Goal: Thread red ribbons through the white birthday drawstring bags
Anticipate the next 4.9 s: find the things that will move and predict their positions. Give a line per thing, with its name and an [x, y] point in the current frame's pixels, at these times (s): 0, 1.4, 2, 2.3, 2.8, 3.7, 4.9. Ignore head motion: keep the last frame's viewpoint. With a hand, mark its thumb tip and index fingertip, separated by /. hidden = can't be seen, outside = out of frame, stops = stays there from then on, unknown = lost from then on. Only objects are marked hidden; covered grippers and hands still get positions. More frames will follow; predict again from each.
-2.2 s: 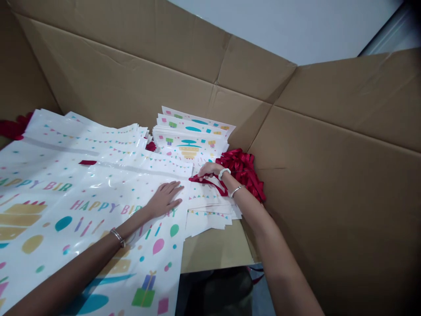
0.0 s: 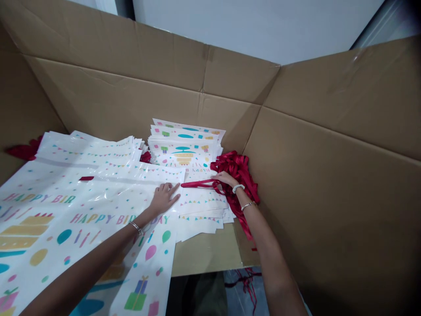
left hand: [179, 194]/[179, 184] [178, 193]/[179, 182] [178, 193]/[177, 182] [177, 193]/[176, 183] [177, 194]/[178, 188] [193, 187]/[192, 185] [182, 187]/[179, 189]

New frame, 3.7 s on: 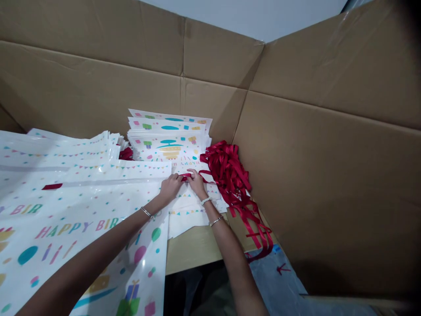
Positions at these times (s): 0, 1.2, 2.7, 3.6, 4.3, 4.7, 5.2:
red drawstring ribbon: [185, 177] [178, 178] [172, 182] [174, 182] [170, 183] [169, 183] [167, 185]
left hand: [182, 181]/[181, 179] [169, 183]/[167, 186] [161, 192]/[161, 192] [161, 192]/[163, 193] stops
right hand: [188, 177]/[186, 171] [188, 177]/[187, 173] [184, 178]/[182, 177] [185, 171]/[187, 178] [175, 190]/[176, 184] [171, 191]/[170, 184] [166, 194]/[162, 190]

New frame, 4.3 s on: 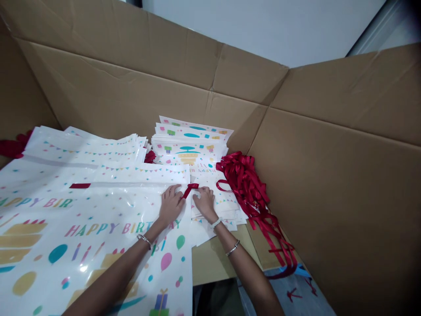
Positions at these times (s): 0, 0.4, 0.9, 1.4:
left hand: [183, 198]/[183, 200] [183, 198]/[183, 200] [182, 198]/[182, 200] [175, 193]/[174, 193]
right hand: [195, 195]/[195, 190] [191, 196]/[190, 189] [187, 199]/[183, 195] [184, 204]/[183, 198]

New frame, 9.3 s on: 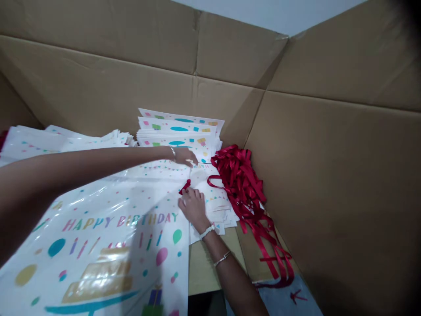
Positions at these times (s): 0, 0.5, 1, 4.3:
white birthday drawstring bag: [113, 243] [121, 245] stops
thin threading rod: [194, 165] [169, 160] stops

